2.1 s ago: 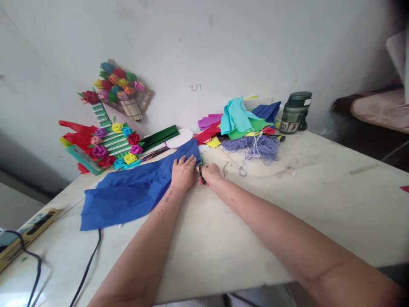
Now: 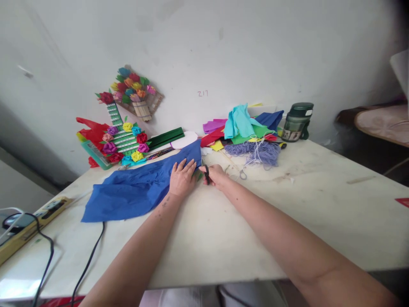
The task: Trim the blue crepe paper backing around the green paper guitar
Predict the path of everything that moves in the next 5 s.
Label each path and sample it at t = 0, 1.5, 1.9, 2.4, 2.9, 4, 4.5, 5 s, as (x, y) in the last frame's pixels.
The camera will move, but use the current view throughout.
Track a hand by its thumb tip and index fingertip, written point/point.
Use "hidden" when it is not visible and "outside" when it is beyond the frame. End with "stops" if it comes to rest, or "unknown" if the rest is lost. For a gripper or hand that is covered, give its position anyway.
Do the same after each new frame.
green paper guitar with blue crepe paper backing: (141, 186) (141, 186) (141, 185) (165, 170) (169, 152) (163, 151) (160, 148) (166, 154)
black-handled scissors: (206, 172) (215, 162) (215, 163) (218, 161) (218, 157) (191, 164) (212, 158) (230, 152)
left hand: (195, 173)/(199, 164) (193, 175)/(198, 165) (191, 171)/(197, 161) (199, 175)/(209, 167) (197, 174)/(204, 165) (182, 151)/(190, 138) (179, 149)/(187, 136) (191, 157)/(201, 147)
right hand: (199, 168)/(202, 172) (209, 159)/(213, 167) (209, 159)/(212, 167) (211, 157)/(214, 157) (211, 157)/(215, 155) (187, 162)/(187, 167) unknown

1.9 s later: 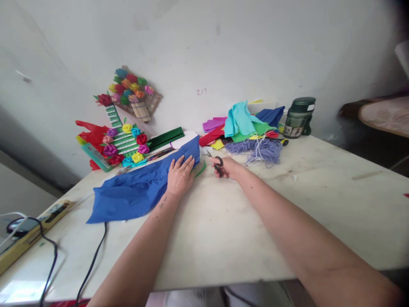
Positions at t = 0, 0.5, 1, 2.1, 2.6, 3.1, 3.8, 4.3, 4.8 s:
green paper guitar with blue crepe paper backing: (141, 186) (165, 171) (169, 153) (163, 151) (159, 149) (166, 154) (168, 153) stops
black-handled scissors: (215, 162) (219, 159) (218, 156) (191, 164) (212, 157) (231, 150) (205, 171) stops
left hand: (192, 171)/(197, 160) (200, 175)/(210, 166) (198, 174)/(205, 164) (182, 151)/(190, 137) (179, 149)/(186, 135) (191, 156)/(201, 146) (194, 161)/(203, 150) (198, 161)/(204, 151) (201, 162)/(206, 152)
right hand: (210, 158)/(213, 166) (211, 156)/(214, 156) (212, 156)/(215, 154) (187, 162)/(187, 167) unknown

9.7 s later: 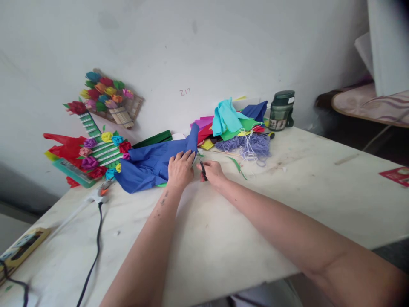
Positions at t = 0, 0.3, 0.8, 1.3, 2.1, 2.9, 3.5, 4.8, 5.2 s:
left hand: (191, 166)/(196, 153) (193, 167)/(198, 151) (196, 166)/(201, 152) (191, 167)/(191, 154) (189, 167)/(189, 153) (190, 167)/(187, 154) (190, 167)/(187, 155) (188, 168)/(189, 157) (180, 164)/(184, 151)
right hand: (196, 165)/(198, 170) (196, 168)/(196, 171) (195, 170)/(195, 172) (194, 172)/(195, 174) (192, 169)/(194, 172) (192, 168)/(195, 174) (192, 164)/(196, 170) (188, 164)/(194, 173) (200, 159)/(200, 166)

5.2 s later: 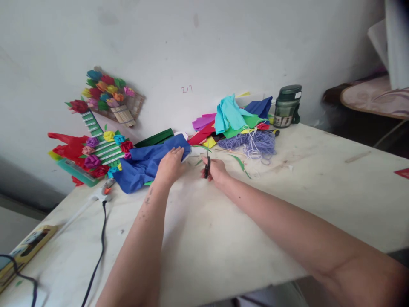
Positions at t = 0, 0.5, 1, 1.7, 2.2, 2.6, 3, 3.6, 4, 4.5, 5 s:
green paper guitar with blue crepe paper backing: (152, 162) (117, 116) (171, 128) (190, 151) (191, 154) (191, 154) (193, 155) (198, 155) (198, 156) (182, 151) (180, 148)
black-handled scissors: (208, 163) (205, 163) (206, 157) (186, 178) (187, 179) (187, 179) (187, 179) (185, 171) (183, 171) (193, 171) (202, 158)
left hand: (183, 162)/(187, 150) (130, 130)/(117, 114) (127, 140)/(125, 128) (153, 166)/(156, 166) (152, 166)/(154, 164) (153, 166)/(156, 164) (154, 166)/(160, 168) (159, 165)/(157, 161) (162, 164)/(159, 160) (149, 170)/(148, 169) (150, 173)/(147, 170)
right hand: (202, 158)/(203, 164) (199, 159)/(200, 165) (198, 157)/(201, 160) (176, 184)/(181, 179) (178, 185)/(183, 180) (178, 185)/(183, 180) (179, 186)/(185, 182) (182, 180)/(184, 175) (181, 180)/(182, 175) (185, 175)/(189, 171) (190, 164)/(199, 157)

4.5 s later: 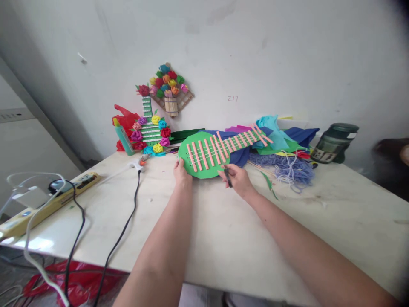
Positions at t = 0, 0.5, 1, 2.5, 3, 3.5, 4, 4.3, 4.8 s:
green paper guitar with blue crepe paper backing: (215, 151) (213, 148) (222, 149) (231, 154) (229, 140) (206, 138) stops
black-handled scissors: (226, 171) (236, 162) (237, 163) (246, 159) (246, 157) (231, 164) (226, 168) stops
left hand: (182, 157)/(182, 156) (181, 160)/(180, 156) (191, 159)/(189, 155) (212, 163)/(220, 165) (217, 158)/(217, 148) (204, 157)/(201, 147) (207, 159)/(205, 148) stops
right hand: (219, 172)/(221, 170) (226, 164)/(232, 161) (228, 161)/(235, 158) (239, 159)/(245, 155) (240, 159)/(243, 152) (225, 164)/(225, 164) (219, 165)/(220, 168) stops

